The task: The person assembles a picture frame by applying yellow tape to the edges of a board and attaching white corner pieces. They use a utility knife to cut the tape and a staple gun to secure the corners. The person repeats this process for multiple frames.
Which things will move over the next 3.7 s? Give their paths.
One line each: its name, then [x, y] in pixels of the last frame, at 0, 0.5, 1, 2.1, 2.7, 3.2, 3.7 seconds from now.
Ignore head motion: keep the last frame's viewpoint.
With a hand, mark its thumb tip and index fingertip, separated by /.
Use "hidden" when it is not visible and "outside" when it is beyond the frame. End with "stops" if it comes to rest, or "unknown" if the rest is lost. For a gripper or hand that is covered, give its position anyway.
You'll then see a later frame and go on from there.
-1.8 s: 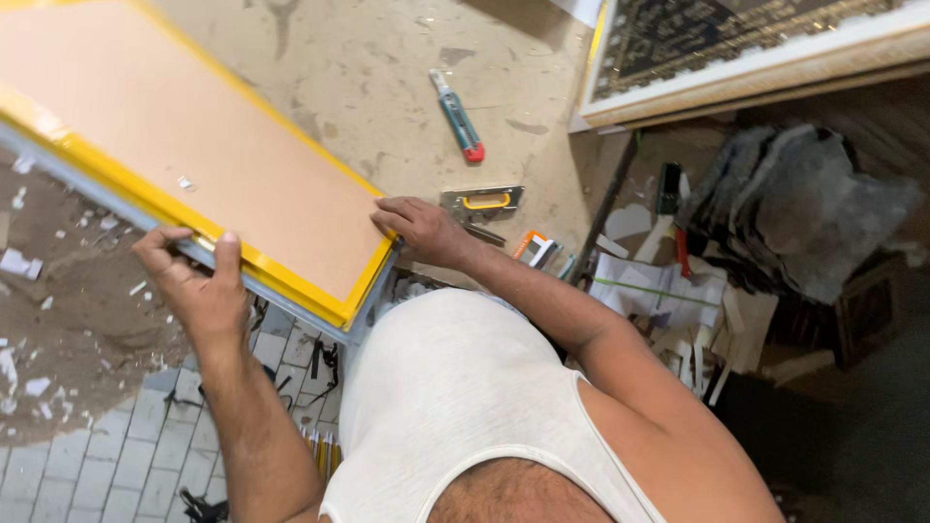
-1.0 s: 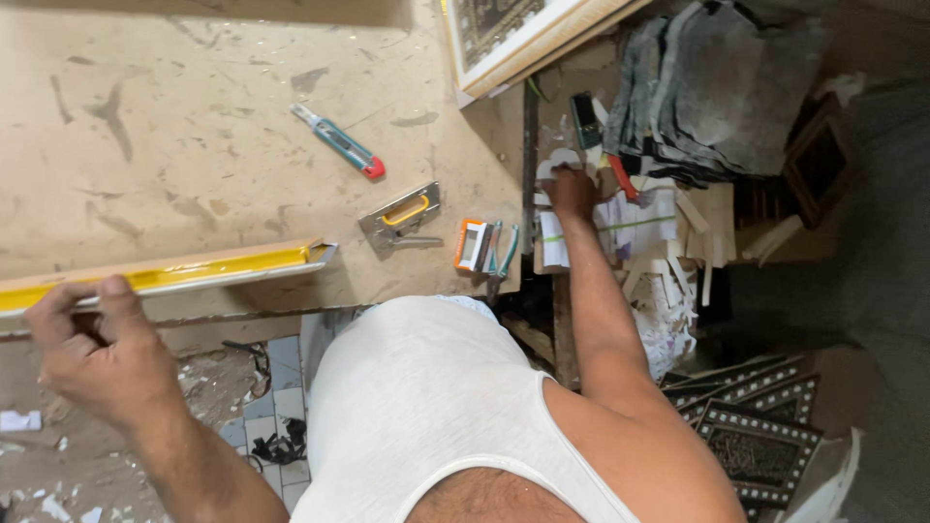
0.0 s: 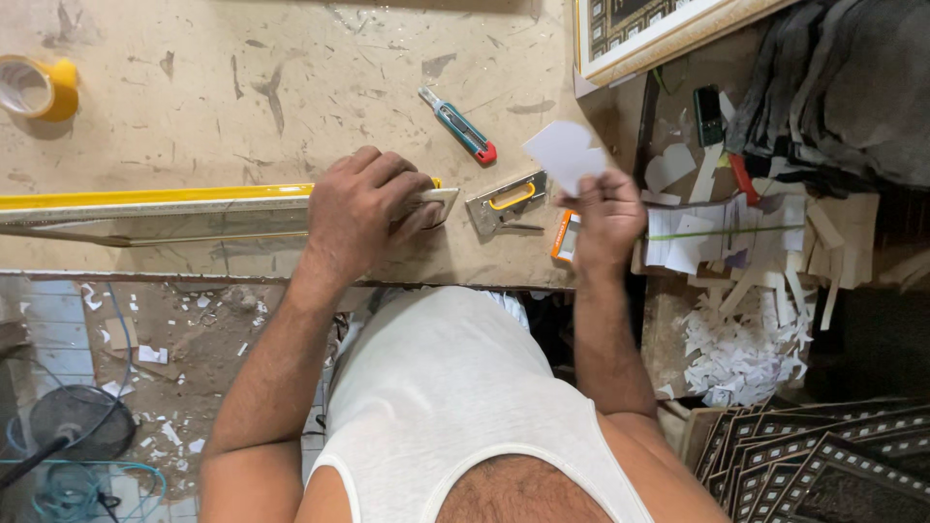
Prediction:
picture frame with fully yellow-taped back: [189, 211] [234, 205] [232, 214] [243, 263] [235, 257] [231, 254] [225, 257]
metal staple gun with yellow handle: [507, 202] [507, 202] [507, 202] [507, 202] [507, 202] [480, 240] [456, 238]
white paper corner piece: [564, 154] [446, 193] [452, 195] [423, 249] [425, 224] [423, 222] [419, 220]
left hand: [432, 211]/[423, 185] [439, 199]/[428, 166] [440, 207]/[434, 187] [302, 309]/[312, 275] [424, 246]/[421, 218] [422, 242]/[414, 221] [418, 241]/[411, 223]
right hand: [588, 178]/[591, 176] [460, 211]/[472, 200] [463, 206]/[490, 201] [440, 252]/[435, 247] [444, 249]/[429, 228] [464, 254]/[473, 241] [423, 244]/[449, 246]

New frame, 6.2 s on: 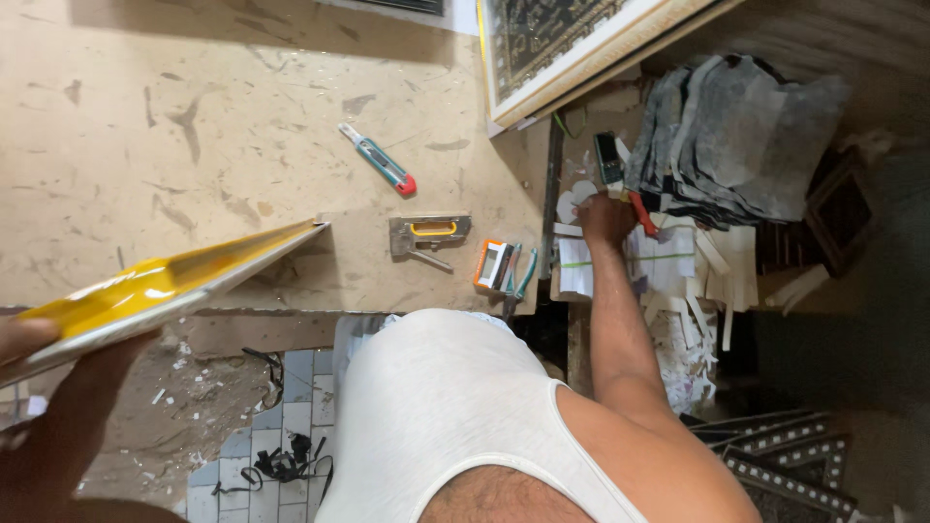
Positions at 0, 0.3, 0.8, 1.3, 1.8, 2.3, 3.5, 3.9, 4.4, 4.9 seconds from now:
picture frame with fully yellow-taped back: [153, 291] outside outside outside [86, 489] [154, 304] [185, 293] [182, 296] [199, 280] [193, 255]
metal staple gun with yellow handle: [429, 235] [429, 235] [429, 235] [429, 235] [429, 235] [429, 235] [402, 267] [405, 269] [420, 243] [425, 251]
white paper corner piece: hidden hidden hidden hidden [216, 287] [95, 143] hidden hidden hidden hidden
white paper corner piece: hidden [511, 124] [224, 211] [224, 247] [341, 484] [369, 306] [375, 256] [375, 257] [381, 262] [413, 248]
left hand: [218, 324]/[143, 309] [186, 333]/[109, 325] [123, 335]/outside [117, 350]/[37, 337] outside [300, 379]/[292, 335] [363, 287]/[347, 278] [361, 290]/[348, 278] [207, 327]/[188, 339] [232, 372]/[215, 346]
right hand: [578, 197]/[585, 197] [535, 147]/[541, 148] [257, 251]/[273, 216] [203, 295]/[223, 275] outside/[311, 487] [368, 318]/[364, 317] [386, 291]/[402, 277] [370, 298]/[394, 286] [378, 281]/[390, 261] [365, 219]/[360, 168]

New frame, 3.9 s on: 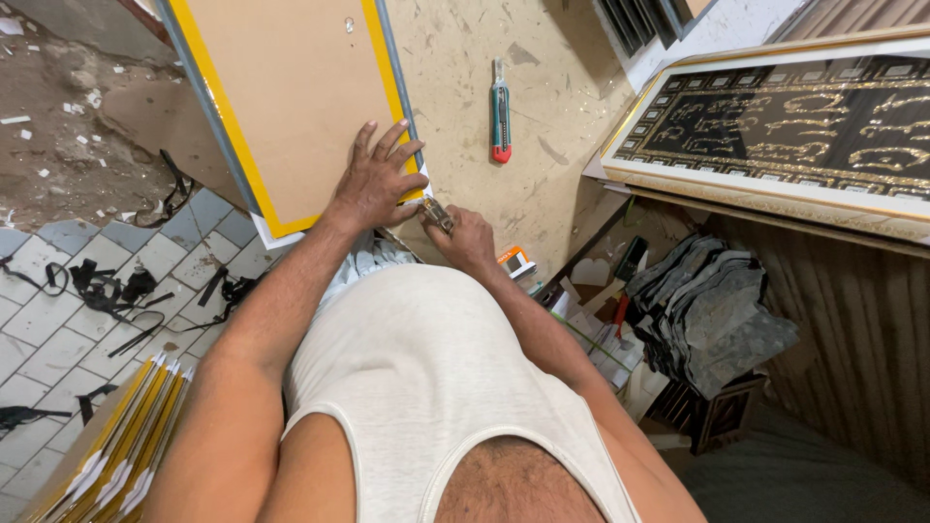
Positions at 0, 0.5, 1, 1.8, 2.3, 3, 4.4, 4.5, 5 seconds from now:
picture frame with fully yellow-taped back: [291, 76] [300, 72] [374, 61] [878, 239] [824, 122] [781, 101] stops
yellow tape roll: outside outside outside outside outside outside outside outside [46, 127]
metal staple gun with yellow handle: [439, 216] [473, 208] stops
white paper corner piece: [426, 186] [424, 194] [474, 210] [573, 241] [590, 166] [585, 155] stops
left hand: [421, 208]/[421, 189] [268, 121]/[226, 111] [312, 191]/[310, 154] [292, 161]/[281, 130] [209, 41]/[202, 11] outside outside outside [62, 107]/[53, 97]
right hand: [422, 220]/[443, 227] [452, 215]/[474, 207] [537, 167]/[558, 124] [818, 263]/[828, 268] [790, 136]/[791, 157] [653, 152]/[665, 154] outside outside [365, 115]/[366, 93]

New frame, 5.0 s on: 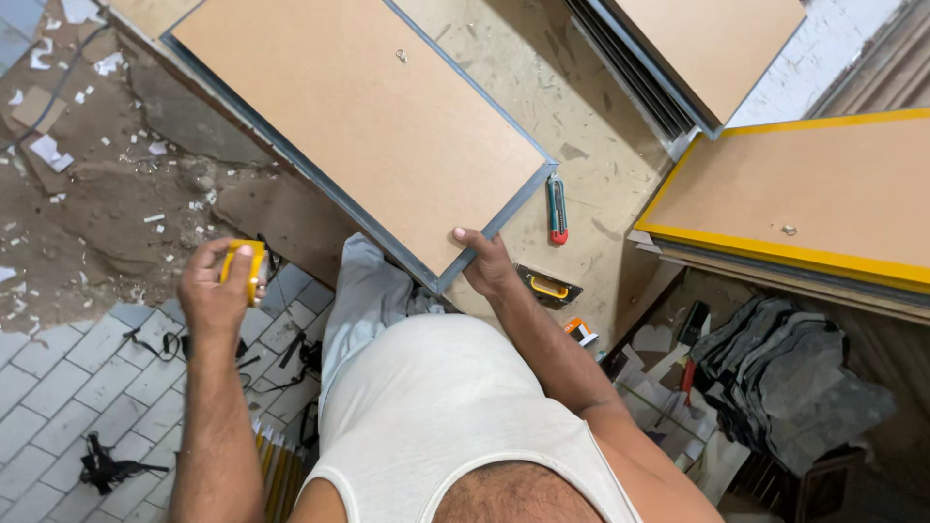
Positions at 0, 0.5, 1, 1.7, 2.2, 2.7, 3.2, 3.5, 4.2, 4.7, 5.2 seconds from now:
gray-edged picture frame with brown backing: [356, 123] [369, 150] [383, 162] stops
yellow tape roll: [244, 270] [369, 322] [433, 305] [396, 305] [394, 303] [395, 303] [390, 304] [388, 307] [373, 312] [352, 321] [362, 269]
teal and red utility knife: [557, 208] [557, 208] [557, 208] [557, 208] [557, 208] [557, 208] [561, 199] [553, 202] [427, 287] [440, 238] [408, 147]
left hand: [246, 249]/[240, 241] [391, 308]/[376, 296] [447, 304]/[428, 282] [420, 287]/[415, 288] [414, 281]/[412, 285] [416, 277]/[411, 279] [414, 280]/[409, 283] [411, 284]/[403, 288] [392, 285]/[391, 283] [371, 290]/[363, 281] [427, 278]/[398, 252]
right hand: [457, 232]/[453, 210] [429, 270]/[441, 282] [460, 272]/[465, 269] [510, 191]/[515, 188] [503, 190]/[508, 185] [462, 240]/[466, 207] [536, 193]/[568, 156] [527, 209]/[544, 190] [422, 314]/[415, 281] [416, 270]/[417, 239] [428, 269]/[403, 261]

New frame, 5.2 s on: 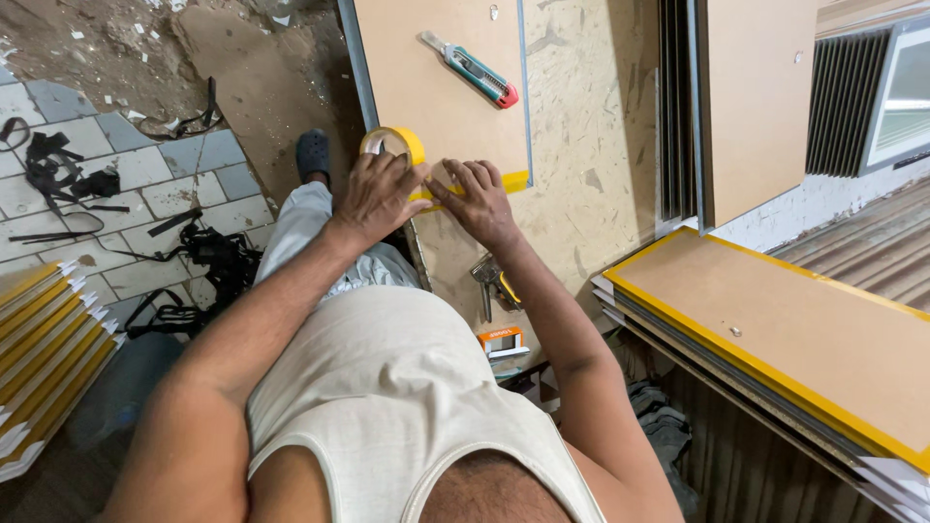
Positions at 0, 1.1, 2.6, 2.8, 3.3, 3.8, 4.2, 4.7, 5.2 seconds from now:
yellow tape roll: [391, 151] [410, 165] outside outside outside outside outside outside outside
left hand: [433, 205]/[428, 159] [419, 207]/[446, 177] outside outside outside outside outside outside outside
right hand: [438, 197]/[422, 174] [499, 187]/[482, 166] [421, 204]/[422, 205] [414, 210]/[414, 213] [429, 191]/[429, 197] [428, 182]/[429, 189] [430, 177]/[429, 187] [428, 179]/[429, 191] outside

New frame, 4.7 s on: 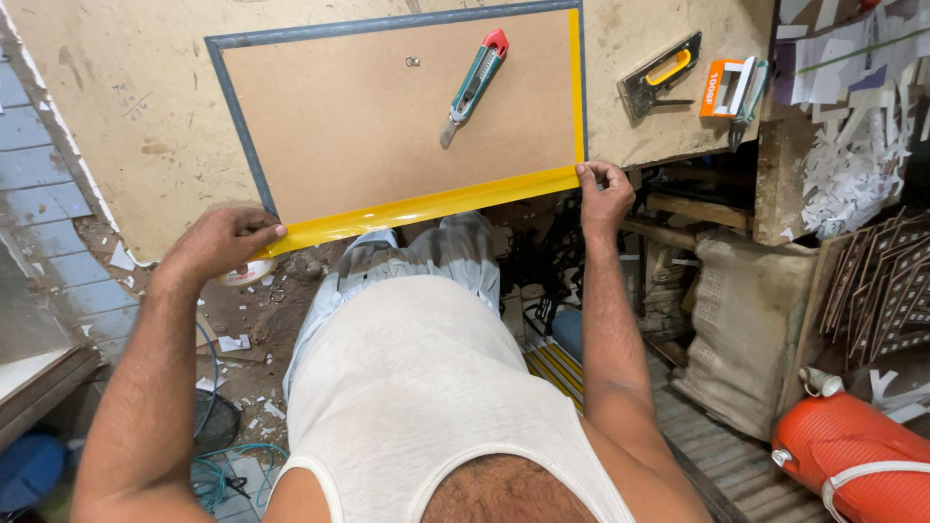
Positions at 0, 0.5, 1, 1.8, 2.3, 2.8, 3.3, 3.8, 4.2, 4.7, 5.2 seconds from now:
yellow tape roll: [247, 259] [279, 258] [280, 254] [278, 249] [275, 256] [268, 259] [243, 252] [268, 205] [298, 211] [316, 208] [330, 209]
teal and red utility knife: [475, 84] [475, 84] [475, 84] [374, 181] [338, 253] [365, 227] [379, 104] stops
left hand: [281, 233]/[275, 230] [307, 231]/[302, 229] [308, 229]/[303, 229] [299, 233]/[291, 229] [291, 233]/[288, 228] [285, 235]/[283, 231] [274, 255]/[234, 223] [325, 241]/[298, 207] [345, 240]/[326, 212] [354, 232]/[338, 207] [369, 232]/[346, 195]
right hand: [580, 158]/[590, 158] [369, 258]/[364, 206] [469, 214]/[498, 153] [369, 202]/[364, 162] [325, 283]/[309, 229] [343, 256]/[329, 209] [336, 225]/[308, 211] [381, 215]/[348, 211] [546, 179]/[541, 161] [554, 175]/[538, 163] [408, 226]/[392, 201]

